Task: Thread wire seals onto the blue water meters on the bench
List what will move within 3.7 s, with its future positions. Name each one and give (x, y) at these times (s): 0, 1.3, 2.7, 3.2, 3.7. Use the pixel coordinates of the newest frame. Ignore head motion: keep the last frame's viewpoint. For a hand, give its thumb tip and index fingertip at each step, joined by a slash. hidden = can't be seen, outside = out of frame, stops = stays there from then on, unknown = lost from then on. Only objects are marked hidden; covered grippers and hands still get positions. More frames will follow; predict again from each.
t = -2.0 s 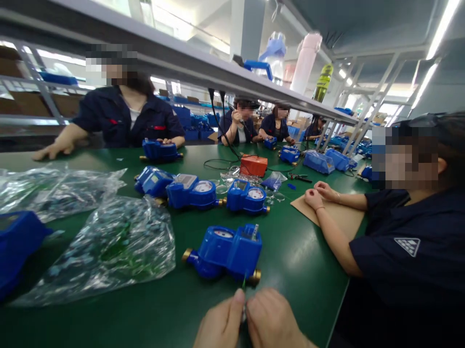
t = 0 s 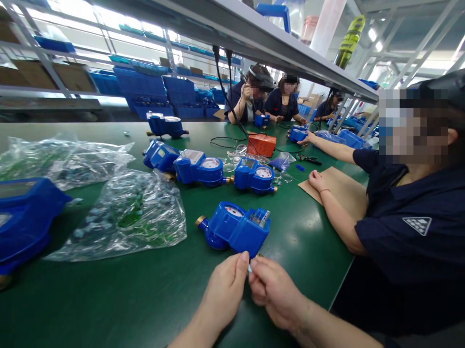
right hand: (254, 263)/(247, 282) (250, 270)/(245, 268) unknown

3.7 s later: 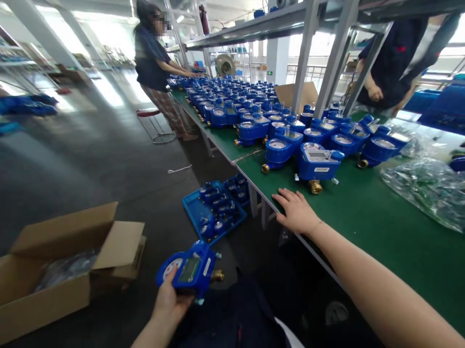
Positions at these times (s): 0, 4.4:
blue water meter: (189, 271) (197, 207)
left hand: (182, 267)/(183, 265) (199, 209)/(194, 208)

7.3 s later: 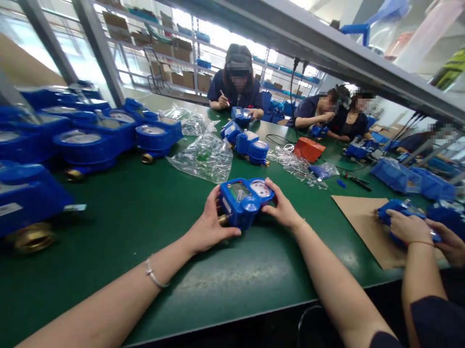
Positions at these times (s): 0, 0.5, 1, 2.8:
blue water meter: (246, 201) (237, 201) (258, 205) (245, 202)
left hand: (239, 233)/(217, 188) (232, 229)/(214, 187) (257, 218)/(236, 183) (239, 218)/(232, 183)
right hand: (259, 210)/(264, 182) (253, 203)/(261, 180) (276, 202)/(272, 195) (340, 194)/(339, 187)

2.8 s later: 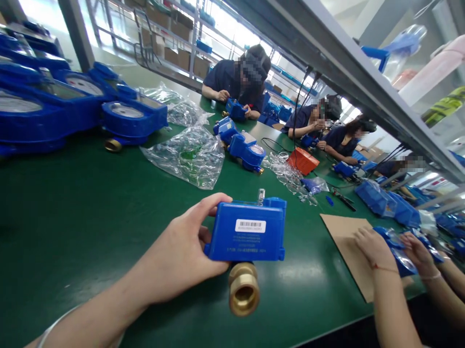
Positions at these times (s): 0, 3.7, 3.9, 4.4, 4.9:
blue water meter: (248, 234) (212, 220) (207, 226) (204, 226) (221, 223)
clear plastic bag of wire seals: (187, 157) (178, 169) (165, 160) (184, 154) (184, 154)
small seal with green wire: hidden hidden hidden (257, 126) (270, 177)
left hand: (239, 256)/(233, 204) (185, 251)/(192, 228) (177, 245)/(186, 221) (171, 240)/(189, 214) (183, 207)/(191, 186)
right hand: (345, 225)/(343, 217) (180, 147)/(180, 144) (188, 119)/(188, 118) (255, 122)/(256, 127) (267, 185)/(269, 181)

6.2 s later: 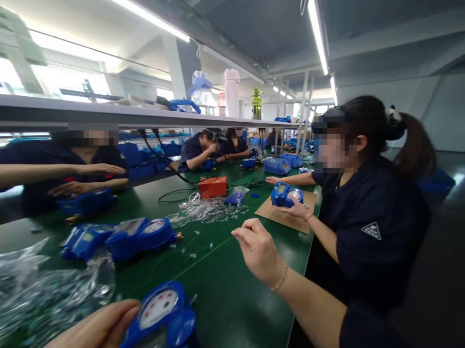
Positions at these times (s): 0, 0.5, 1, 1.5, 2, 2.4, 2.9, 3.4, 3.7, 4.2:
small seal with green wire: (232, 236) outside outside outside outside outside outside outside outside outside
right hand: (238, 239)/(230, 236) outside outside outside outside outside outside outside outside outside

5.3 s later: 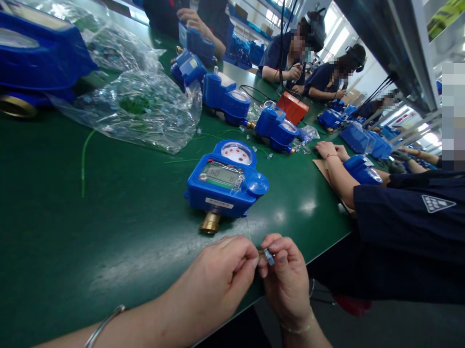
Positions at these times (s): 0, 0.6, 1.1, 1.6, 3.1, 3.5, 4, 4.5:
small seal with green wire: (269, 256) (268, 261) (267, 262) (267, 262) (264, 262) (262, 262) (259, 258) (259, 255)
left hand: (252, 261)/(255, 273) (251, 266)/(255, 279) (252, 265)/(255, 279) (251, 266)/(255, 278) (246, 265)/(252, 255) (245, 265)/(252, 255) (254, 254)/(262, 244) (259, 251)/(264, 258)
right hand: (279, 252)/(273, 256) (278, 262)/(272, 262) (279, 262)/(272, 264) (281, 261)/(274, 262) (272, 270)/(268, 267) (271, 272)/(266, 268) (265, 269)/(280, 245) (260, 268)/(258, 251)

